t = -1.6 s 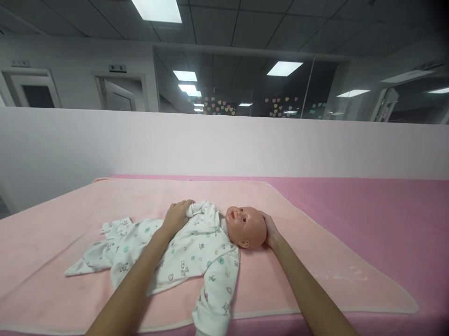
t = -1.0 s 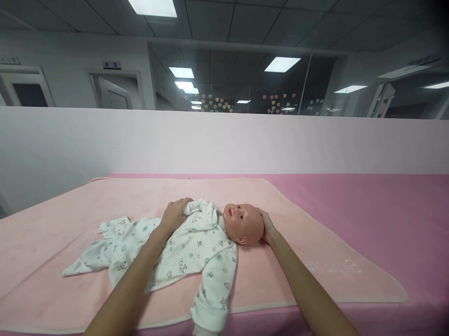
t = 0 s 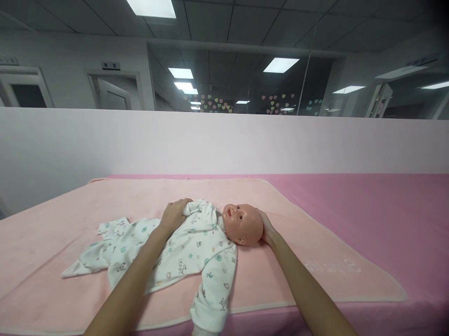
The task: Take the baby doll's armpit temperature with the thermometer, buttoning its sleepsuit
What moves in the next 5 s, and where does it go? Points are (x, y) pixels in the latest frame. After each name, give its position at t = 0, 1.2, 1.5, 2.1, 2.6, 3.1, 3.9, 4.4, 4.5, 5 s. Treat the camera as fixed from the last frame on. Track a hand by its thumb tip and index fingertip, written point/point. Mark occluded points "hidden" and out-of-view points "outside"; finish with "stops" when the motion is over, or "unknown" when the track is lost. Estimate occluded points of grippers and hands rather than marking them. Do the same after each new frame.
left hand: (181, 215)/(192, 204) (180, 215)/(193, 204) (180, 215)/(193, 204) (180, 215)/(193, 204) (180, 216)/(193, 204) (180, 215)/(193, 204) (180, 215)/(193, 203) (193, 210)/(197, 200) (198, 208)/(203, 203) (220, 233)/(224, 223)
right hand: (247, 209)/(237, 211) (253, 209)/(247, 211) (252, 209)/(244, 211) (250, 208)/(240, 210) stops

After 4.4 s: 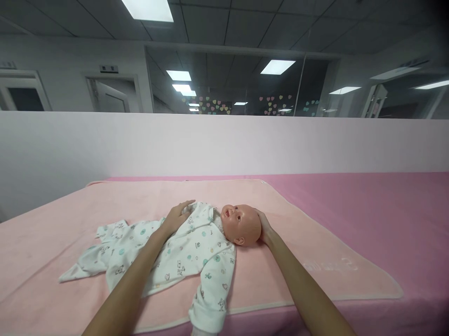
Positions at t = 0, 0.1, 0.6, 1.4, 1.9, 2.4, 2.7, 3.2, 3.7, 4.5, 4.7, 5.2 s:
glass thermometer with blue end: hidden hidden hidden hidden hidden hidden hidden (211, 201) (203, 201) (269, 265) (261, 262) (253, 259)
left hand: (191, 211)/(196, 202) (197, 210)/(201, 205) (219, 234)/(222, 224) (200, 206)/(201, 205) (209, 214)/(210, 210) (207, 212)/(208, 210) (205, 212)/(207, 210) (197, 207)/(199, 206) (209, 218)/(211, 220) (207, 222)/(207, 220) stops
right hand: (247, 209)/(235, 212) (246, 209)/(235, 211) (247, 207)/(235, 211) (216, 222)/(213, 225) (209, 221)/(209, 218) (209, 220)/(208, 219) (209, 219)/(207, 219) (226, 199)/(223, 194) (223, 204)/(219, 198) (285, 262)/(286, 259) (276, 263)/(275, 265) (266, 253)/(266, 256)

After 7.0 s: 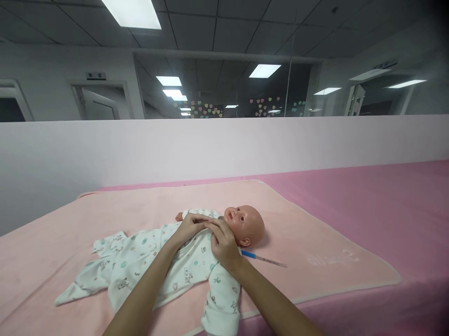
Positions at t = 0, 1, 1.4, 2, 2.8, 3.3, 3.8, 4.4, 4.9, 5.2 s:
left hand: (211, 225)/(215, 221) (209, 232)/(216, 223) (206, 231)/(215, 228) (208, 230)/(215, 225) (208, 229)/(212, 230) (207, 230)/(213, 227) (210, 231)/(212, 232) (210, 231)/(215, 222) stops

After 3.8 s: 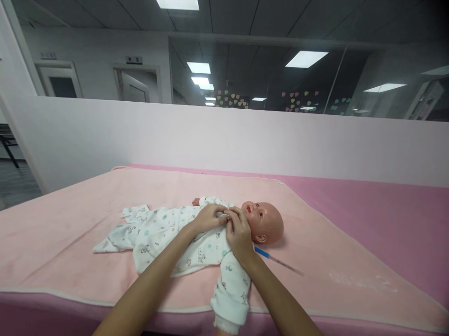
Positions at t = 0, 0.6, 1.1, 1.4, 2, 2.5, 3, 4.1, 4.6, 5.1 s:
left hand: (225, 219)/(227, 221) (226, 219)/(232, 211) (224, 217)/(231, 212) (226, 213)/(229, 210) (203, 219)/(205, 216) (208, 228)/(211, 221) (210, 222)/(212, 221) (209, 223)/(214, 219) (208, 221)/(212, 220) (207, 221)/(208, 225)
right hand: (233, 220)/(223, 212) (233, 221)/(222, 212) (233, 221)/(221, 212) (232, 220)/(223, 211) (220, 225)/(212, 223) (216, 222)/(212, 225) stops

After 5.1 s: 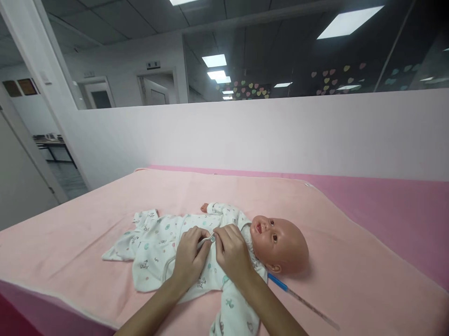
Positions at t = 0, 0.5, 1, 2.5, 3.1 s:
left hand: (209, 238)/(211, 243) (200, 245)/(196, 253) (199, 250)/(200, 244) (203, 253)/(202, 255) (191, 262)/(198, 263)
right hand: (221, 236)/(215, 240) (218, 237)/(215, 238) (214, 240)/(214, 241) (210, 247)/(211, 253) (209, 250)/(211, 257)

